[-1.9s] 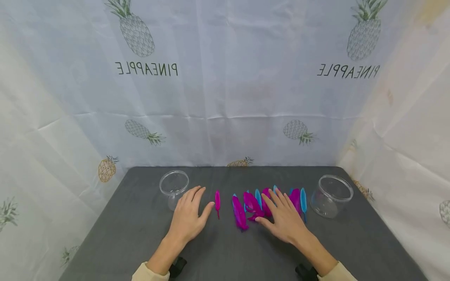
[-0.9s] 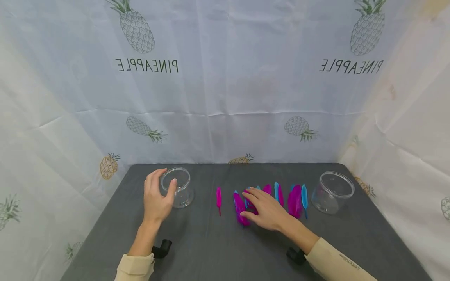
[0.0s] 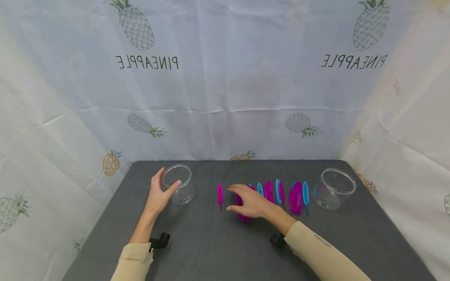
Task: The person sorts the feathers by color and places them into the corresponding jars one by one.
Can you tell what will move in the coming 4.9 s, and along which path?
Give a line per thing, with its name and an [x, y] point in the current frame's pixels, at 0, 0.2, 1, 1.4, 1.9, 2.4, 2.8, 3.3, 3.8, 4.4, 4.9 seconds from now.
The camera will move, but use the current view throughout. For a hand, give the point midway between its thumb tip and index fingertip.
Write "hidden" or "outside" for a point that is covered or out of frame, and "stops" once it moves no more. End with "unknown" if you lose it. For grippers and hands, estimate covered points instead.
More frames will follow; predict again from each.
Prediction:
clear plastic jar: [179, 184] [179, 184] [179, 185] [178, 186] [180, 187] [183, 190] [185, 190] [188, 193] [194, 193] [201, 196] [206, 198]
slim pink feather: [220, 195] [220, 195] [220, 195] [220, 195] [218, 197] [220, 194] [217, 195] [221, 194] [226, 189] [229, 183] [231, 176]
left hand: [169, 176] [169, 176] [172, 178] [173, 178] [174, 180] [177, 183] [179, 184] [184, 186] [190, 187] [198, 189] [202, 191]
right hand: [227, 201] [224, 201] [217, 203] [218, 204] [217, 206] [219, 202] [219, 197] [223, 191] [230, 180] [234, 173] [238, 166]

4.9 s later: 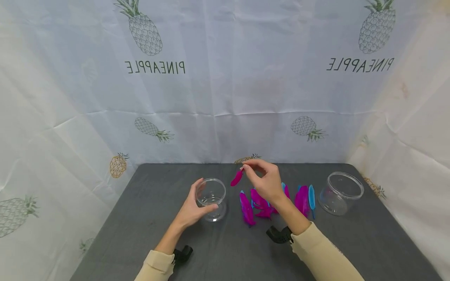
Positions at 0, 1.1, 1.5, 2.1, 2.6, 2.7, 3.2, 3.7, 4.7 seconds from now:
slim pink feather: [237, 178] [228, 189] [225, 195] [223, 201] [225, 214] stops
right hand: [244, 168] [231, 180] [228, 184] [221, 187] [222, 186] [223, 186] [232, 190] [242, 194] [256, 207]

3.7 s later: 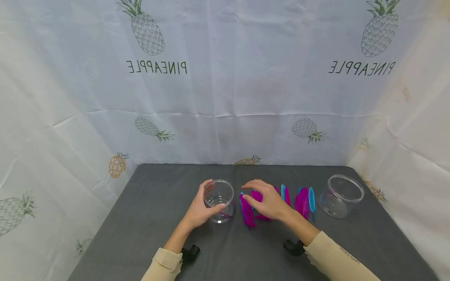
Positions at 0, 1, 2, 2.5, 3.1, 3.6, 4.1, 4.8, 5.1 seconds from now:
broad magenta feather: [247, 212] [247, 212] [247, 212] [247, 212] [244, 206] [251, 201] [247, 194] [243, 184] [240, 180]
right hand: [243, 196] [256, 209] [247, 220] [245, 221] [242, 219] [244, 205] [246, 194] [246, 181] [243, 177]

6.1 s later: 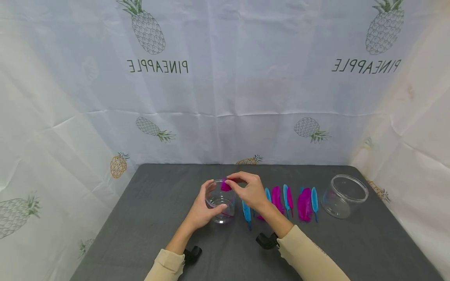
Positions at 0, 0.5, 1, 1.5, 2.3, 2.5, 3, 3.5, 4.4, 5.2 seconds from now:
broad magenta feather: [226, 186] [224, 188] [222, 192] [226, 207] stops
right hand: [227, 183] [222, 186] [219, 188] [222, 187] [242, 191] [247, 192] [258, 199] [268, 206] [269, 218] [267, 221]

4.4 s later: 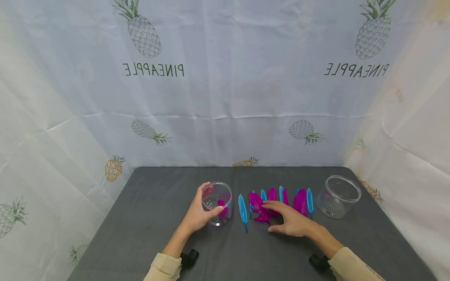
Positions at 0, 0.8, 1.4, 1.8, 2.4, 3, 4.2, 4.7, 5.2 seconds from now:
ragged magenta feather tuft: [259, 208] [258, 208] [255, 208] [256, 209] [256, 209] [255, 207] [255, 197] [249, 189] [240, 181]
right hand: [265, 219] [263, 222] [259, 218] [258, 220] [257, 225] [256, 222] [256, 193] [251, 183] [245, 177]

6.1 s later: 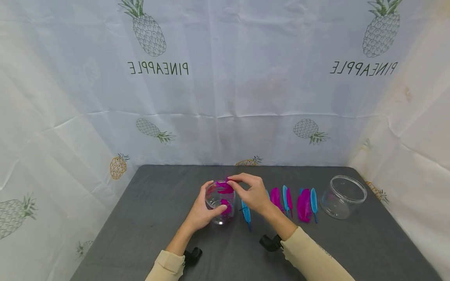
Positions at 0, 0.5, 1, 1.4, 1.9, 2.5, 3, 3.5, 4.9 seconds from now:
ragged magenta feather tuft: [225, 187] [222, 195] [226, 207] stops
right hand: [229, 184] [221, 189] [220, 193] [229, 196] [248, 197] [266, 199] [274, 204] [277, 210] [278, 216]

